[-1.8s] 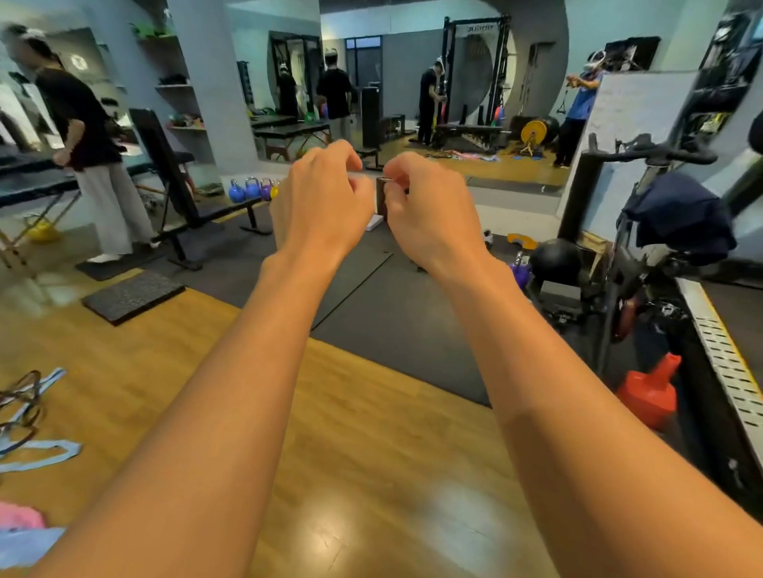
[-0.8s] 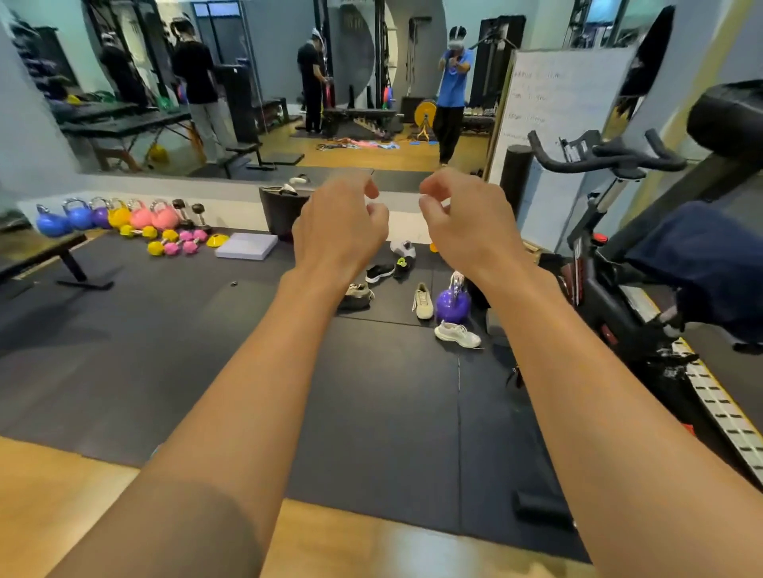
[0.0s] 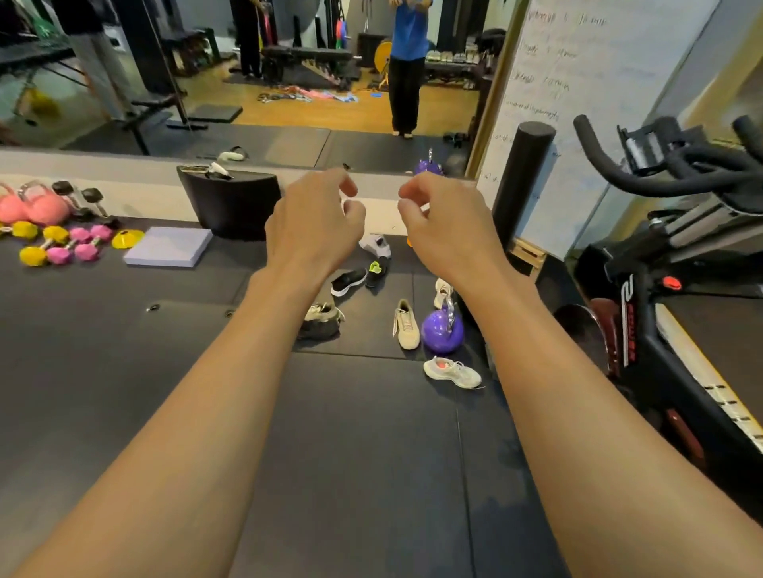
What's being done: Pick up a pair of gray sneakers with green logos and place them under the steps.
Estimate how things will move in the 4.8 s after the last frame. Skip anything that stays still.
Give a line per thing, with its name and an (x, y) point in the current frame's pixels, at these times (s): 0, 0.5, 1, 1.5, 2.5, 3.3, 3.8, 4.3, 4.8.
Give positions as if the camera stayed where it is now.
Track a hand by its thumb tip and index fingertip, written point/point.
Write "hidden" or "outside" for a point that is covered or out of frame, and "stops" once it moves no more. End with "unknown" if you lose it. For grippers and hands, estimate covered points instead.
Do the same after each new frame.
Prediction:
gray mesh sneaker with green heel patch: (322, 313) (322, 313) (322, 313) (322, 313) (308, 312) (329, 296) (388, 280) (402, 284) (403, 279)
left hand: (350, 195)/(352, 185) (350, 139)/(351, 137) (340, 145)/(342, 145) (343, 207)/(346, 207) (334, 295)/(335, 294) (346, 286)/(348, 285) (377, 284)/(379, 286) (397, 308)/(402, 298) (397, 304)/(401, 303)
right hand: (403, 195)/(398, 186) (383, 141)/(379, 140) (363, 143)/(360, 144) (360, 209)/(357, 209) (331, 311)/(332, 311) (349, 299)/(350, 299) (393, 289)/(394, 287) (405, 293)/(407, 290) (404, 289)/(407, 286)

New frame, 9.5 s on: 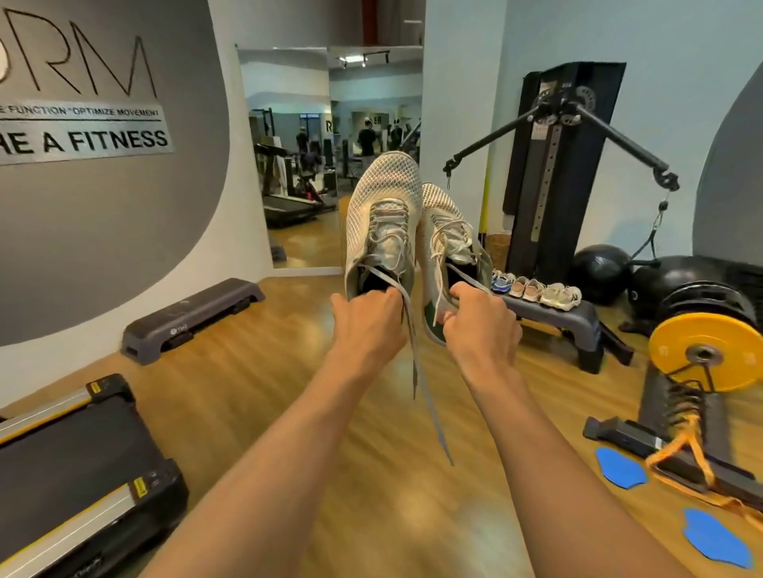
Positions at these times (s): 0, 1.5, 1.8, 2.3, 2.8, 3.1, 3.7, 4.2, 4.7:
gray mesh sneaker with green heel patch: (451, 253) (512, 220) (509, 227) (501, 251) (487, 284) (487, 304) (489, 319) stops
gray mesh sneaker with green heel patch: (384, 232) (493, 216) (493, 225) (485, 250) (474, 283) (475, 304) (478, 318) stops
left hand: (383, 318)/(390, 315) (496, 239)/(495, 235) (495, 240)/(494, 240) (487, 259)/(487, 259) (475, 293)/(475, 289) (474, 311)/(475, 311) (476, 325)/(477, 324) stops
right hand: (452, 309)/(451, 295) (512, 236)/(511, 234) (507, 240)/(507, 239) (502, 258)/(501, 258) (486, 290)/(485, 290) (486, 311)/(486, 310) (485, 325)/(486, 324) stops

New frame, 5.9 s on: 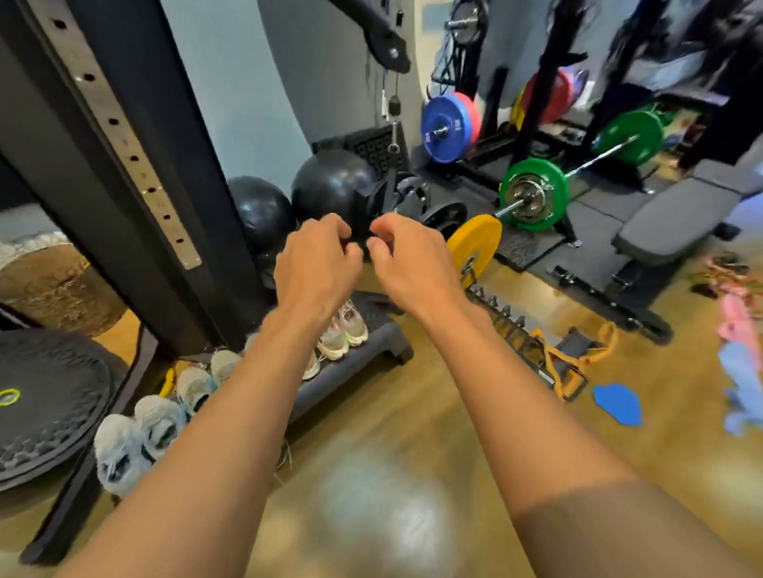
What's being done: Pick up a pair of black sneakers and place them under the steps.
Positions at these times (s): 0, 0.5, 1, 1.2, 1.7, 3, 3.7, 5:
left hand: (352, 239)/(349, 225) outside unknown
right hand: (371, 233)/(367, 221) outside unknown

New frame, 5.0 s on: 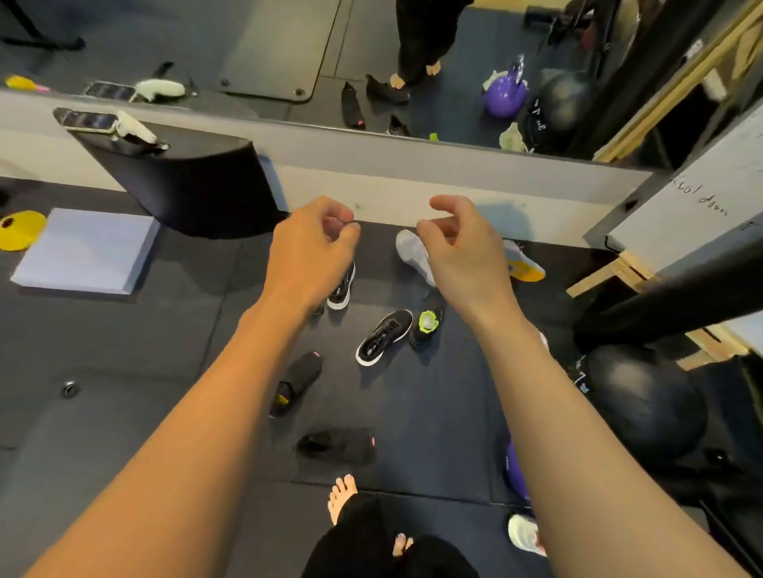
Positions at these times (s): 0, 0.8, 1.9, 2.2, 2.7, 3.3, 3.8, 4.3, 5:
black lace-up sneaker with white sole: (385, 336) (385, 336) (315, 274) (302, 274) (299, 272) (182, 161) hidden hidden hidden
black lace-up sneaker with white sole: (342, 286) (342, 286) (342, 286) (338, 280) (334, 275) (287, 140) outside hidden hidden
left hand: (354, 220)/(356, 216) (366, 337)/(366, 334) (323, 298)/(320, 299) (312, 294)/(309, 299) (312, 291)/(308, 295) (187, 208)/(188, 202) unknown
right hand: (425, 217)/(426, 197) (364, 302)/(360, 302) (340, 278)/(336, 277) (333, 301)/(333, 296) (329, 291)/(331, 292) (301, 184)/(302, 179) outside unknown

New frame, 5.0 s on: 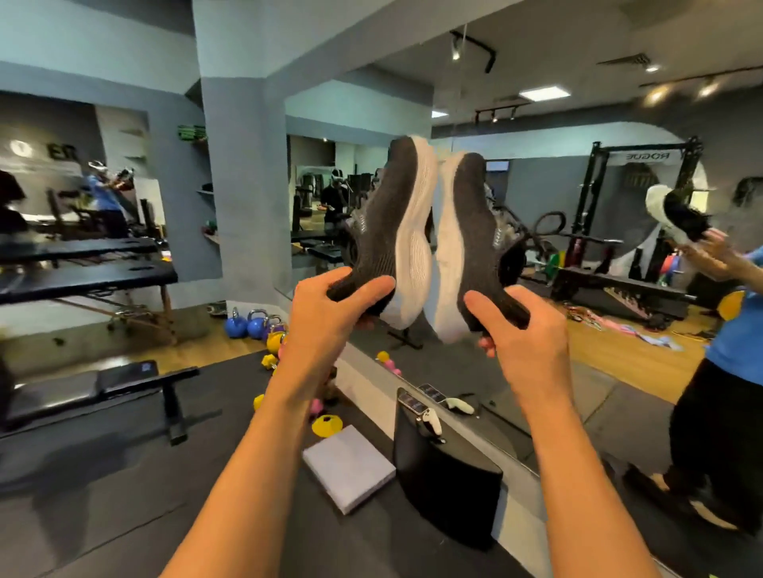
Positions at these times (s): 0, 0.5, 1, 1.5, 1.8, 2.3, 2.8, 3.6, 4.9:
black lace-up sneaker with white sole: (391, 232) (42, 289) hidden hidden hidden hidden hidden hidden hidden
black lace-up sneaker with white sole: (472, 247) (222, 298) hidden hidden hidden hidden hidden hidden hidden
left hand: (389, 283)/(381, 301) (134, 381)/(67, 426) unknown
right hand: (472, 294)/(485, 319) (184, 382)/(216, 352) unknown

